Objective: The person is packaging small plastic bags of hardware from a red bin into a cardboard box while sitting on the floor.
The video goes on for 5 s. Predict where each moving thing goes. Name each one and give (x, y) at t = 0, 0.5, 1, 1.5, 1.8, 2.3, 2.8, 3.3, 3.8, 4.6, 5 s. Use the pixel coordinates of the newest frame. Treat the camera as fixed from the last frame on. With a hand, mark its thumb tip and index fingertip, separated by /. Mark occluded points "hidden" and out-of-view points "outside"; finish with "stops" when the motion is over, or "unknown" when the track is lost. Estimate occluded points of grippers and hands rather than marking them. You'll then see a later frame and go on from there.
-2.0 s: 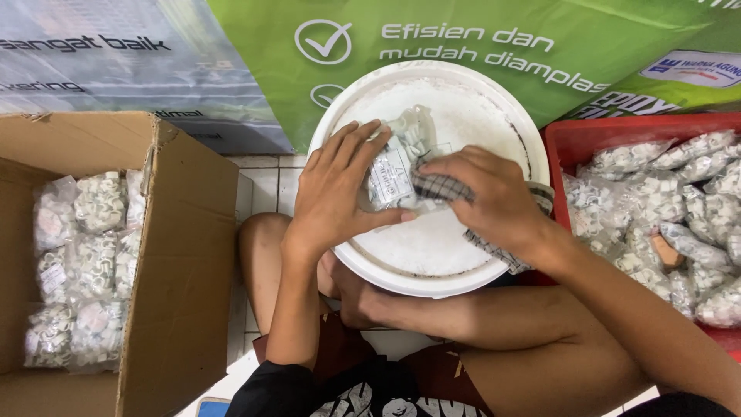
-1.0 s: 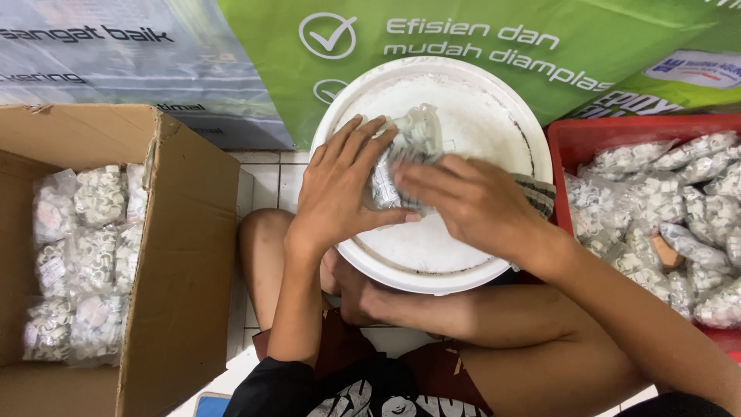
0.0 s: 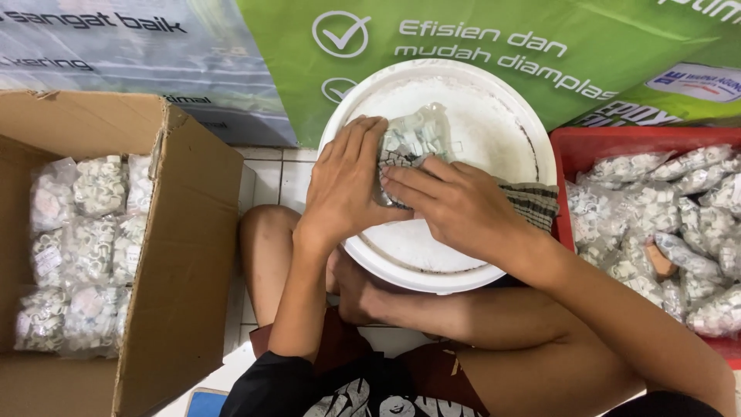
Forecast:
clear plastic bag of white cable clips: (413, 148) (411, 148) (405, 160) (404, 159) (409, 151) (408, 151) (408, 156) (415, 165) (419, 166) stops
checkered cloth: (500, 199) (505, 193) (502, 190) (502, 190) (505, 198) (503, 197) (490, 193) (487, 206) (489, 210) (491, 215) (499, 214)
left hand: (417, 216)/(383, 126) (417, 217)/(385, 129) (418, 215)/(385, 128) (418, 214)/(384, 127) (418, 214)/(383, 128) (421, 213)/(384, 128) (418, 214)/(385, 128) (417, 218)/(401, 124) stops
right hand: (415, 191)/(390, 183) (412, 185)/(385, 166) (413, 185)/(389, 149) (414, 175)/(390, 142) (420, 191)/(396, 159) (426, 185)/(402, 159) (446, 182)/(415, 162) (460, 164)/(423, 156) (478, 176)/(436, 142) (473, 155)/(431, 128) (475, 140)/(433, 112)

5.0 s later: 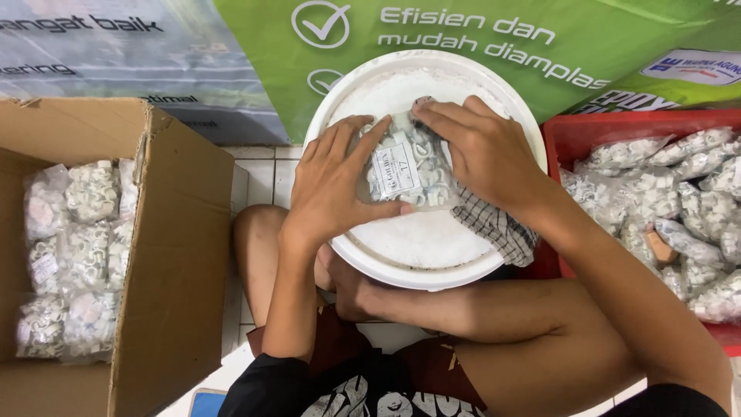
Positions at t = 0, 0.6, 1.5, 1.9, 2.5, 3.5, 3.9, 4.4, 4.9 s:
checkered cloth: (486, 208) (479, 193) (480, 185) (479, 184) (479, 186) (476, 187) (487, 180) stops
left hand: (412, 206)/(387, 118) (414, 207)/(375, 115) (415, 207)/(367, 115) (412, 207)/(367, 115) (411, 208)/(371, 115) (411, 209)/(372, 115) (412, 212)/(369, 114) (406, 213)/(362, 109) (407, 215)/(359, 104)
right hand: (461, 133)/(416, 107) (451, 156)/(396, 142) (427, 157)/(381, 150) (427, 158)/(384, 141) (449, 180)/(402, 158) (445, 179)/(392, 164) (421, 159)/(380, 142) (402, 155)/(374, 155) (393, 146)/(367, 150)

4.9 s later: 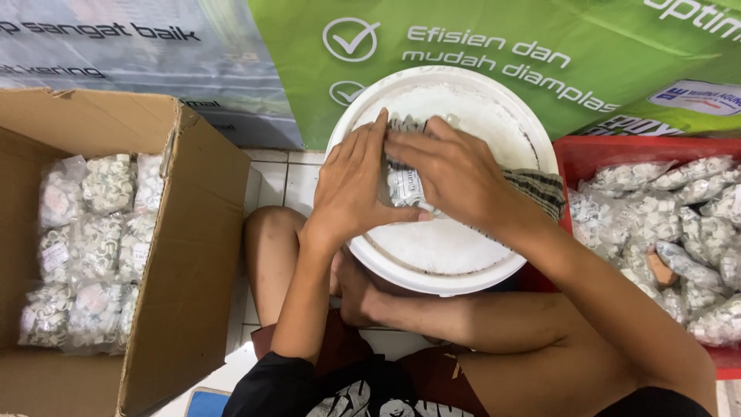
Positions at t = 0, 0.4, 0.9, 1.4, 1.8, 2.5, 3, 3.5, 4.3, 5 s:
checkered cloth: (507, 188) (488, 192) (486, 190) (490, 193) (490, 192) (492, 190) (494, 187) (494, 187) (504, 207) (504, 191)
left hand: (423, 221)/(383, 112) (422, 219)/(386, 115) (423, 218)/(387, 114) (426, 221)/(395, 126) (426, 221)/(389, 123) (424, 221)/(388, 125) (422, 220)/(388, 127) (423, 221)/(395, 127) stops
right hand: (415, 153)/(389, 155) (460, 184)/(419, 194) (474, 168)/(436, 152) (471, 162)/(440, 154) (465, 164)/(436, 159) (467, 182)/(431, 181) (470, 184)/(438, 179) (469, 171)/(440, 164) (474, 137)/(444, 135) (472, 182)/(443, 171)

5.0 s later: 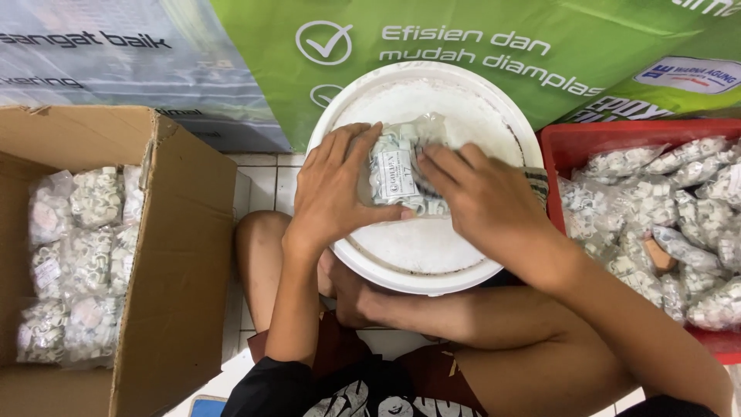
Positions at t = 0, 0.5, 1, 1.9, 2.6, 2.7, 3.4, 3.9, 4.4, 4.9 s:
clear plastic bag of white cable clips: (408, 166) (407, 164) (407, 164) (404, 158) (402, 158) (405, 154) (405, 155) (403, 153) (404, 152) (399, 146)
checkered cloth: (486, 188) (497, 196) (509, 203) (511, 205) (497, 196) (497, 199) (489, 200) (475, 225) (490, 197) (492, 191)
left hand: (404, 219)/(378, 129) (405, 218)/(379, 131) (403, 221)/(379, 130) (406, 217)/(373, 129) (407, 220)/(376, 126) (400, 217)/(376, 127) (398, 212)/(373, 124) (405, 221)/(368, 121) (403, 219)/(366, 123) (409, 215)/(358, 112)
right hand: (453, 180)/(424, 170) (461, 196)/(435, 180) (464, 205)/(442, 174) (460, 209)/(437, 181) (425, 181)/(395, 169) (418, 203)/(395, 199) (417, 191)/(382, 195) (417, 189)/(382, 207) (396, 195)/(370, 199) (398, 178)/(367, 164)

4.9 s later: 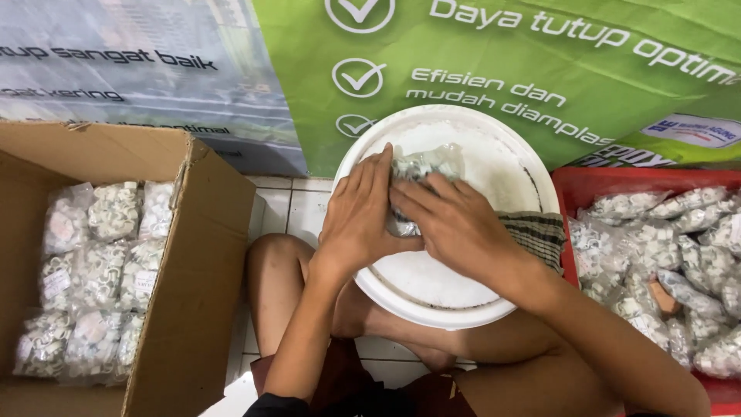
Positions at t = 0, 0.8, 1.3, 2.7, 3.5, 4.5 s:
clear plastic bag of white cable clips: (424, 183) (426, 192) (429, 194) (437, 198) (434, 195) (433, 187)
checkered cloth: (513, 232) (517, 230) (512, 231) (514, 246) (529, 239) (526, 234)
left hand: (430, 249)/(387, 149) (430, 252)/(391, 151) (430, 247)/(399, 155) (430, 247)/(399, 158) (431, 246)/(399, 157) (432, 243)/(403, 153)
right hand: (421, 213)/(393, 198) (436, 203)/(409, 176) (453, 197)/(424, 177) (494, 204)/(465, 175) (482, 218)/(467, 204) (466, 211)/(452, 208)

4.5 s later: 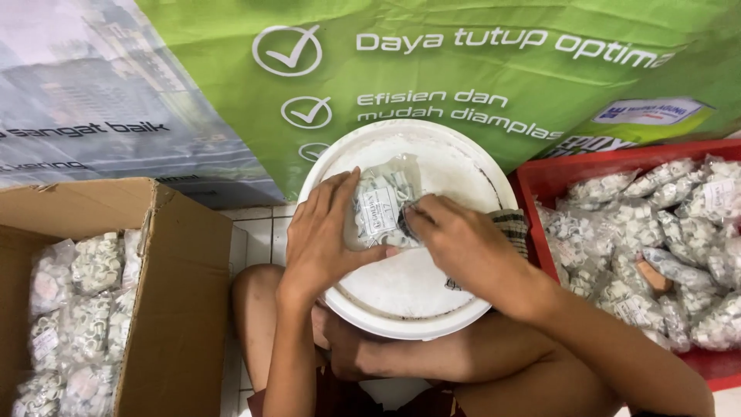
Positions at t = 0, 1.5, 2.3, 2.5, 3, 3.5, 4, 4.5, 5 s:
clear plastic bag of white cable clips: (387, 203) (388, 208) (387, 208) (386, 206) (384, 208) (386, 204) (388, 202) (385, 213) (385, 218)
checkered cloth: (480, 237) (475, 259) (471, 261) (479, 245) (480, 244) (477, 247) (478, 251) (461, 262) (477, 231)
left hand: (393, 258)/(354, 174) (394, 264)/(369, 183) (395, 267)/(370, 182) (391, 264)/(369, 182) (392, 269)/(369, 183) (385, 268)/(365, 183) (381, 263)/(352, 181) (391, 266)/(352, 182) (386, 232)/(335, 181)
right hand: (420, 222)/(407, 221) (439, 226)/(426, 229) (431, 230)/(419, 235) (406, 236)/(398, 240) (404, 225)/(399, 232) (385, 243)/(380, 244) (376, 244)/(369, 249) (402, 208)/(384, 204) (439, 167)/(460, 122)

